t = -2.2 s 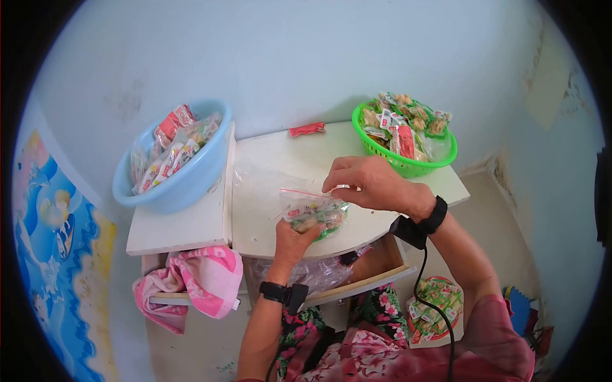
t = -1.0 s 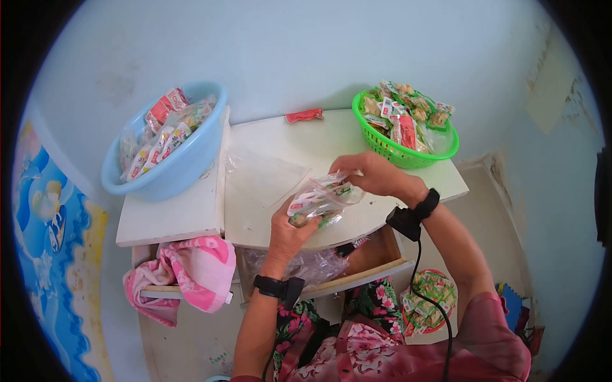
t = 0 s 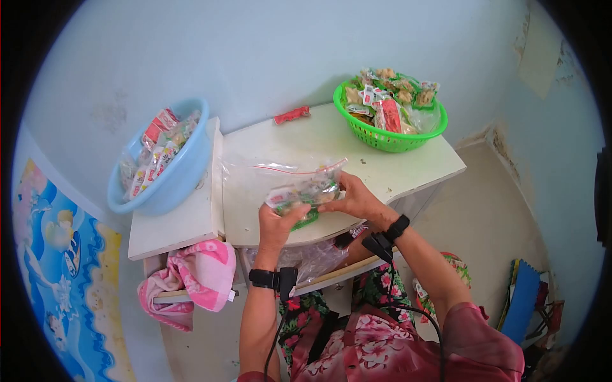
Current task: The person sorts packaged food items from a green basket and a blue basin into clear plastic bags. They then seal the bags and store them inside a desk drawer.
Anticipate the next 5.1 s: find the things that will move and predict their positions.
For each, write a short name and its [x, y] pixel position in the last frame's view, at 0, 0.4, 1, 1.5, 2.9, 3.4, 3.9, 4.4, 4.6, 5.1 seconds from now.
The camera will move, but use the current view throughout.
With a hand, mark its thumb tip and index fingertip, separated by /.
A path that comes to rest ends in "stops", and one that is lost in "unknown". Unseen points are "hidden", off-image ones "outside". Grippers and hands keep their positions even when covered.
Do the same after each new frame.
left hand: [307, 209]/[298, 192] [308, 206]/[300, 190] [261, 167]/[272, 166] [259, 162]/[265, 154] [293, 159]/[290, 145] [277, 157]/[272, 155] [274, 158]/[270, 153] [293, 199]/[290, 175] [290, 191]/[291, 187] [281, 185]/[284, 180]
right hand: [319, 212]/[317, 176] [327, 180]/[322, 167] [324, 142]/[318, 144] [326, 147]/[323, 145] [322, 138]/[319, 141] [327, 137]/[323, 138] [313, 150]/[310, 143] [314, 148]/[314, 145] [320, 150]/[317, 140] [318, 177]/[315, 173]

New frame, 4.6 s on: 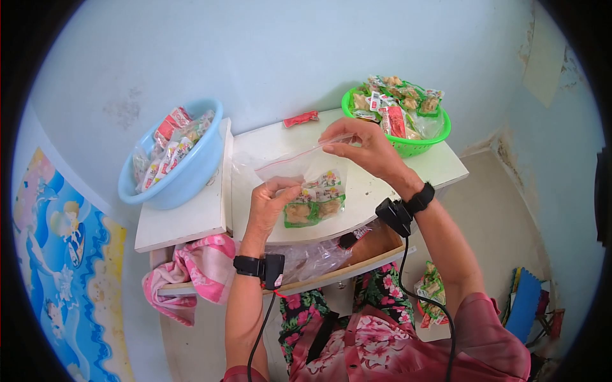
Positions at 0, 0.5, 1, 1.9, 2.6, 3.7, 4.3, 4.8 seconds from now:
clear zip bag filled with snack packets: [311, 191] [309, 191] [313, 193] [308, 194] [308, 201] [308, 208] [255, 145] [105, 167]
left hand: [298, 189]/[299, 186] [290, 183]/[293, 179] [291, 189]/[293, 181] [279, 180]/[263, 162] [281, 183]/[267, 163] [305, 205]/[304, 194] [220, 137]/[224, 151] [91, 163]/[92, 178]
right hand: [328, 150]/[326, 141] [326, 177]/[322, 174] [332, 170]/[324, 171] [331, 167]/[336, 175] [331, 173]/[327, 172] [328, 198]/[321, 190] [333, 188]/[327, 185] [329, 190]/[324, 189]

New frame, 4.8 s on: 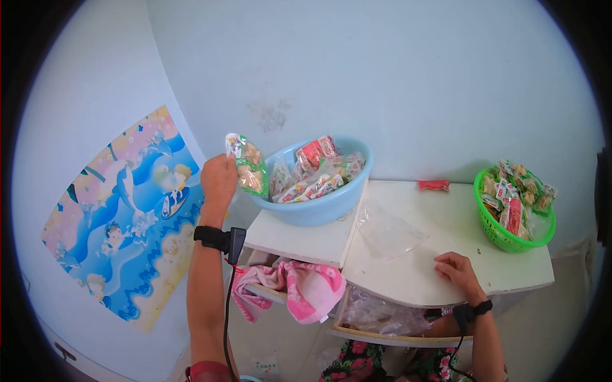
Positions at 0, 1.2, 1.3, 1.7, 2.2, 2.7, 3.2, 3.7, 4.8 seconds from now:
clear zip bag filled with snack packets: [248, 165] [266, 180] stops
clear zip bag with red seal: hidden hidden hidden hidden [391, 318] [400, 327] [426, 324] [422, 307] [396, 294]
small keypad mobile phone: [439, 312] [439, 312] [439, 312] [439, 312] [439, 312] [439, 312] [439, 312] hidden [453, 309]
left hand: [233, 155]/[229, 167] [254, 174]/[242, 169] [249, 170]/[232, 166] [362, 265]/[365, 250] [387, 326]/[385, 320] [392, 337]/[398, 331] [420, 334]/[428, 315] [387, 301]/[391, 300] [362, 298]/[365, 296]
right hand: [440, 265]/[437, 262] [439, 265]/[435, 262] [440, 265]/[436, 261] [442, 262]/[437, 260] [450, 312]/[446, 310] [417, 331]/[412, 322] [445, 326]/[445, 316] [456, 314]/[452, 309] [432, 330]/[433, 327]

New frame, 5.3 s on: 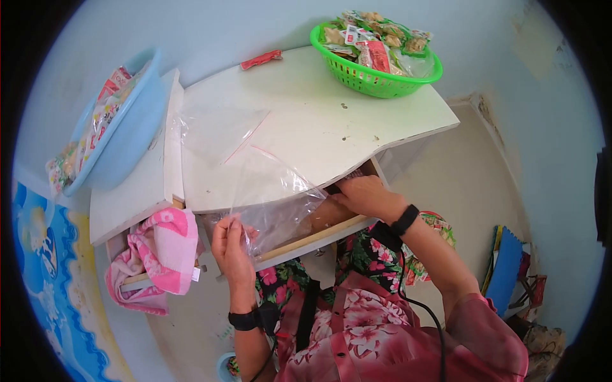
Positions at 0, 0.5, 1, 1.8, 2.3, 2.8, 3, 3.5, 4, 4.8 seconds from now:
small keypad mobile phone: [342, 183] [345, 183] [348, 194] [350, 194] [347, 191] [343, 190] [343, 188] [348, 183] [348, 182] [360, 172]
right hand: [338, 196]/[343, 189] [355, 189]/[360, 188] [380, 198]/[365, 195] [376, 197]/[362, 194] [366, 200]/[354, 198] [354, 201]/[357, 195] [352, 204]/[355, 201] [357, 200]/[358, 201] [355, 203]/[351, 203] [358, 188]/[350, 185]

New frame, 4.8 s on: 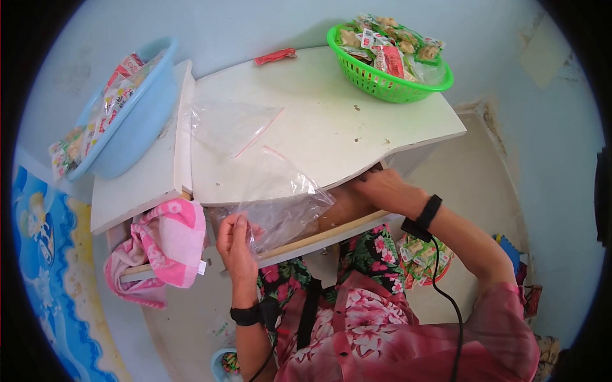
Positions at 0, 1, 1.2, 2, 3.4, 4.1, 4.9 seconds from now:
clear zip bag with red seal: [279, 196] [300, 199] [309, 185] [282, 138] [247, 145] [245, 142] [235, 144]
green plastic basket of snacks: [389, 62] [389, 62] [389, 62] [389, 62] [389, 62] [393, 61] [405, 81]
left hand: [240, 219]/[243, 214] [227, 203]/[236, 198] [248, 194]/[229, 174] [310, 159]/[304, 157] [267, 153]/[270, 160] stops
right hand: [367, 189]/[359, 186] [347, 169]/[347, 179] [362, 161]/[361, 171] [314, 154]/[316, 153] [376, 133]/[377, 125] [408, 93]/[405, 83] [417, 50]/[417, 48]

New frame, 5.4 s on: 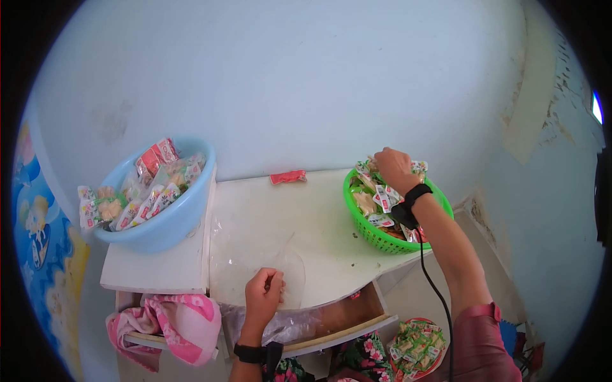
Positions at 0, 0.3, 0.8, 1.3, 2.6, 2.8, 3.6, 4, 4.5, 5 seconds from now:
clear zip bag with red seal: [260, 263] [262, 263] [279, 266] [320, 268] [297, 279] [285, 278] [304, 275] [296, 272] [282, 279] [300, 285]
green-edged snack packet: [375, 168] [373, 174] [331, 292] [333, 302] [303, 288] [288, 281] [298, 281] [296, 279] [275, 291] [289, 299]
left hand: [280, 275]/[281, 279] [282, 273]/[282, 278] [298, 281]/[295, 283] [322, 281]/[322, 282] [296, 282]/[294, 283] [271, 271]/[274, 274] [268, 275]/[255, 259] [266, 275]/[245, 259] [274, 287]/[241, 255] [283, 286]/[249, 247]
right hand: [378, 163]/[380, 162] [390, 170]/[386, 173] [362, 307]/[354, 298] [354, 311]/[346, 306] [317, 296]/[322, 267] [305, 282]/[306, 250] [358, 262]/[359, 250] [318, 279]/[320, 267] [299, 289]/[298, 270] [324, 270]/[329, 251]

